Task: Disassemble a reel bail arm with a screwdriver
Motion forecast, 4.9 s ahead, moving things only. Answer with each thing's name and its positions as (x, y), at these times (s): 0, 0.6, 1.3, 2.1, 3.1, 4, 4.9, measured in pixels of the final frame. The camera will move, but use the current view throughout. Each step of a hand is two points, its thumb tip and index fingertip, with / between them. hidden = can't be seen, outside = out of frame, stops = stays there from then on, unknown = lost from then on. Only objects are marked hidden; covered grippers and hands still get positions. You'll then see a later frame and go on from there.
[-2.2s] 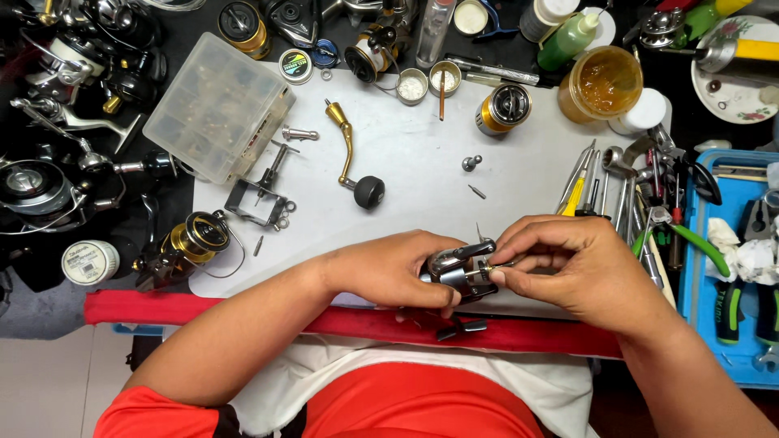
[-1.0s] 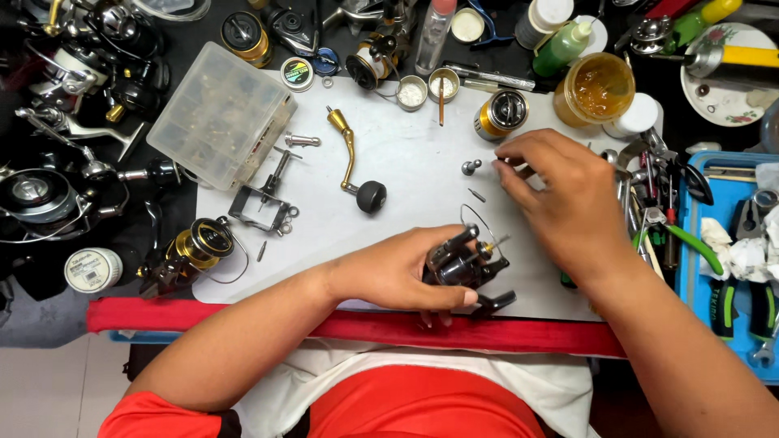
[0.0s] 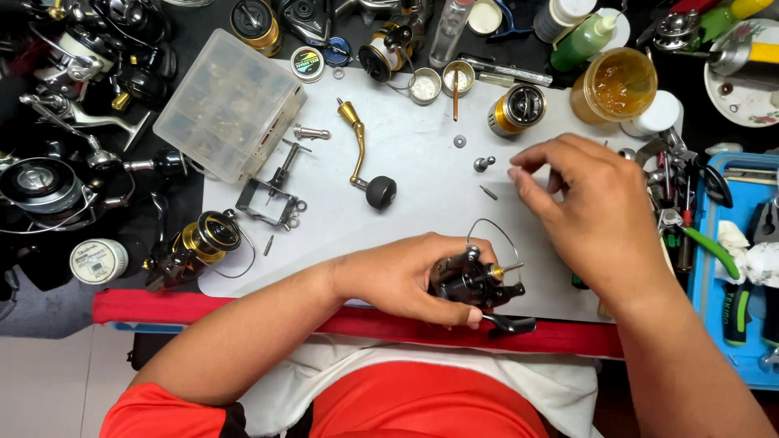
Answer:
black spinning reel body: (470, 282) (462, 323) (474, 254) (467, 231) (474, 226) (477, 239) (483, 247)
small metal pin tool: (488, 192) (488, 192) (488, 192) (488, 192) (509, 225) (497, 222) (505, 236)
brass and black shaft bushing: (495, 273) (491, 324) (493, 238) (477, 206) (480, 203) (486, 218) (491, 228)
left hand: (480, 320)/(482, 292) (457, 360)/(471, 337) (491, 283)/(493, 261) (491, 250)/(485, 228) (494, 246)/(488, 197) (502, 259)/(494, 212) (503, 268)/(500, 219)
right hand: (512, 174)/(514, 165) (460, 205)/(449, 144) (598, 219)/(594, 206) (568, 234)/(566, 216) (533, 233)/(536, 217) (515, 221)/(513, 232) (525, 230)/(529, 256)

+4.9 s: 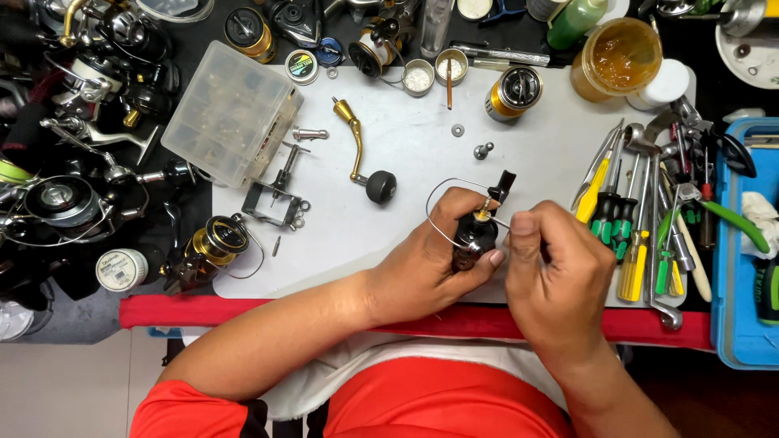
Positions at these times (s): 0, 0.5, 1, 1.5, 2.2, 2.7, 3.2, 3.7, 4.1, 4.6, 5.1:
black spinning reel body: (475, 235) (475, 236) (469, 232) (471, 233) (416, 217) (462, 254) (461, 293) (456, 288) (461, 257) (460, 253) (463, 261)
small metal pin tool: (500, 223) (495, 218) (499, 220) (501, 221) (505, 167) (494, 145) (493, 146) (492, 148) (492, 149) (481, 140) (481, 140)
small dark metal cap piece: (483, 151) (483, 151) (483, 151) (483, 151) (483, 151) (483, 151) (439, 140) (389, 111) stops
brass and black shaft bushing: (482, 215) (481, 216) (477, 213) (478, 215) (410, 191) (479, 238) (490, 282) (490, 275) (489, 242) (486, 241) (523, 234)
left hand: (496, 255)/(490, 206) (492, 254)/(490, 207) (490, 252)/(485, 205) (492, 250)/(486, 207) (452, 232)/(419, 190) (489, 288)/(468, 235) (472, 344)/(472, 277) (469, 340)/(467, 272) (484, 298)/(473, 248) (477, 287)/(467, 247) (477, 296)/(478, 263)
right hand: (513, 214)/(521, 241) (508, 213)/(521, 248) (497, 221)/(509, 225) (495, 229)/(508, 221) (516, 170)/(517, 166) (506, 147)/(503, 139) (443, 141)/(441, 132) (420, 113)/(396, 85) (501, 155)/(499, 140) (507, 232)/(488, 206) (523, 248)/(505, 230)

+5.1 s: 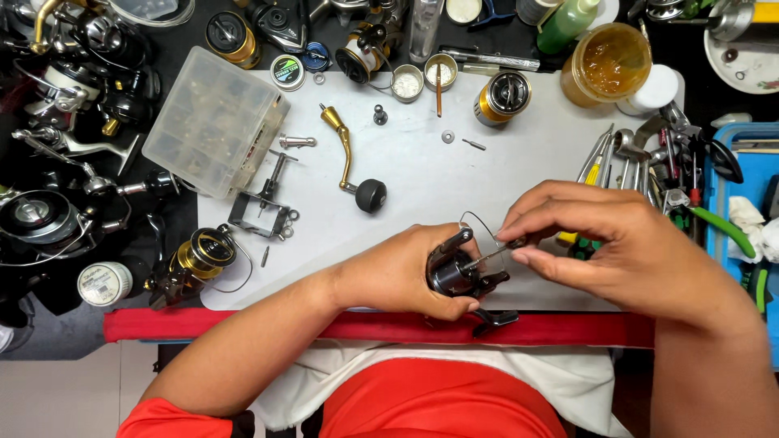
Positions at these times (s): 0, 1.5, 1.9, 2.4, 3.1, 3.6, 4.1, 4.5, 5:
black spinning reel body: (456, 271) (457, 270) (449, 264) (455, 242) (485, 263) (469, 257) (466, 258) (470, 258) (464, 245)
brass and black shaft bushing: (516, 243) (502, 148) stops
green and black screwdriver: hidden hidden hidden (607, 223) (664, 295) (576, 315) (567, 309) (553, 307) (563, 288)
left hand: (472, 307)/(471, 273) (473, 308)/(475, 279) (466, 298)/(480, 277) (487, 268)/(485, 241) (515, 263)/(513, 242) (497, 261)/(503, 232) (492, 263)/(498, 228) (488, 254)/(495, 229) (479, 247)/(490, 219)
right hand: (517, 260)/(499, 242) (505, 180)/(498, 175) (473, 179)/(461, 155) (591, 243)/(618, 210) (639, 305)/(663, 273) (568, 343)/(567, 292) (562, 332)/(557, 293) (552, 303)/(528, 323) (532, 305)/(572, 281)

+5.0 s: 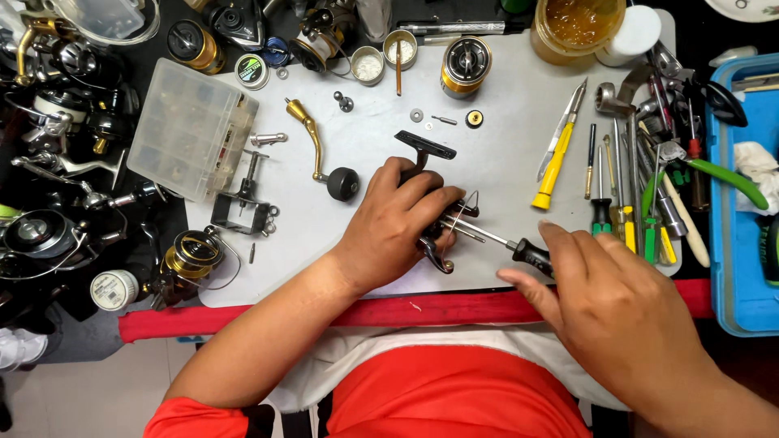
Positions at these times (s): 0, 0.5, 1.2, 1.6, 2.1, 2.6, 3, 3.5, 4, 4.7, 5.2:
left hand: (453, 223)/(458, 192) (452, 220)/(457, 191) (470, 242)/(457, 192) (470, 251)/(458, 191) (471, 247)/(459, 188) (472, 247)/(460, 188) (472, 249)/(463, 188) (473, 248)/(462, 188) (474, 248)/(459, 190) (470, 250)/(457, 190) (468, 251)/(456, 189)
right hand: (508, 276)/(547, 248) (537, 261)/(548, 243) (514, 266)/(549, 242) (540, 261)/(546, 237) (557, 264)/(535, 231) (537, 275)/(555, 255) (525, 293)/(536, 254) (519, 290)/(531, 254) (514, 272)/(537, 281) (544, 249)/(542, 261) (542, 267)/(535, 244)

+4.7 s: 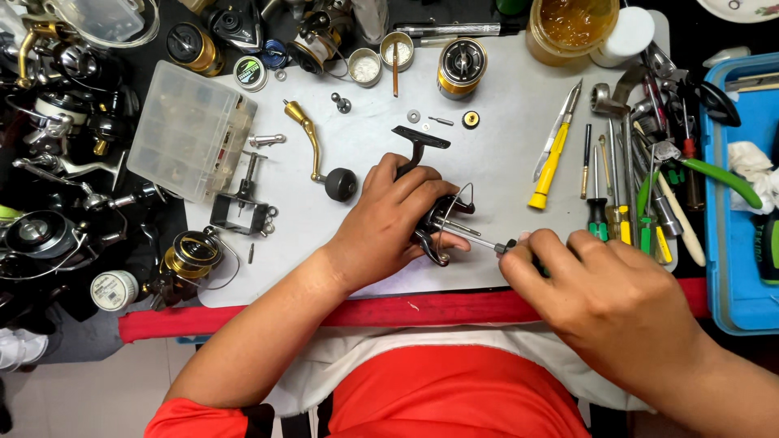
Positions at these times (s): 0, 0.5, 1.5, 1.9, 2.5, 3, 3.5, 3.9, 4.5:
black spinning reel body: (435, 217) (432, 217) (430, 215) (430, 216) (430, 216) (431, 214) (430, 214) (429, 215) (420, 203)
green and black screwdriver: (519, 254) (515, 255) (519, 254) (518, 254) (523, 248) (523, 246) (522, 250) (528, 245) (583, 218)
left hand: (466, 249)/(453, 189) (464, 250)/(452, 188) (464, 247)/(452, 187) (464, 247)/(452, 187) (464, 248)/(451, 187) (466, 248)/(452, 185) (465, 250)/(452, 187) (465, 253)/(452, 188) (461, 210)/(453, 181)
right hand: (539, 248)/(537, 259) (537, 265)/(530, 243) (497, 271)/(540, 260) (540, 266)/(538, 254) (496, 270)/(536, 224) (530, 266)/(546, 248) (587, 265)/(531, 243) (587, 262)/(545, 242) (571, 229)/(595, 235)

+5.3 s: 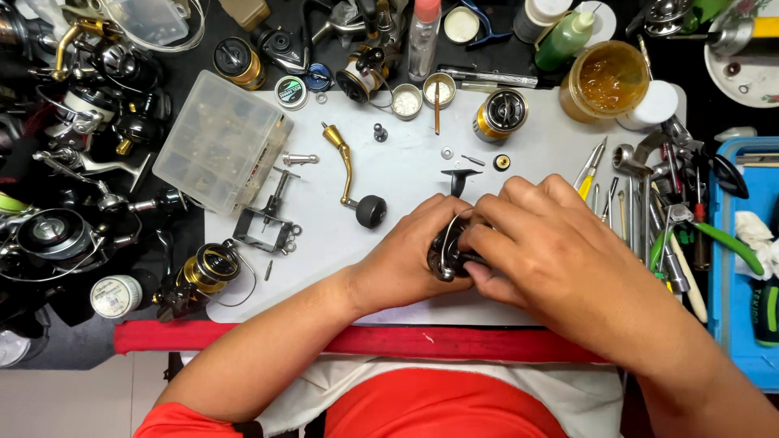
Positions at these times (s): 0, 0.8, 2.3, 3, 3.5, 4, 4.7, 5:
black spinning reel body: (450, 247) (457, 250) (459, 265) (588, 267) (564, 256) (568, 262) (590, 281) (592, 285)
black rotor nut retainer: hidden (495, 259) (460, 185) stops
silver socket wrench: (671, 268) (671, 268) (671, 268) hidden hidden hidden (732, 252) (775, 259)
left hand: (478, 274)/(473, 230) (481, 270)/(479, 227) (500, 280)/(497, 257) (628, 282)/(627, 254) (603, 270)/(600, 247) (607, 279)/(603, 255) (627, 304)/(626, 277) (629, 309)/(631, 281)
right hand: (470, 264)/(481, 249) (499, 261)/(519, 253) (734, 248)/(729, 232) (687, 287)/(687, 267) (698, 269)/(697, 256) (672, 265)/(685, 267) (755, 266)/(770, 277) outside

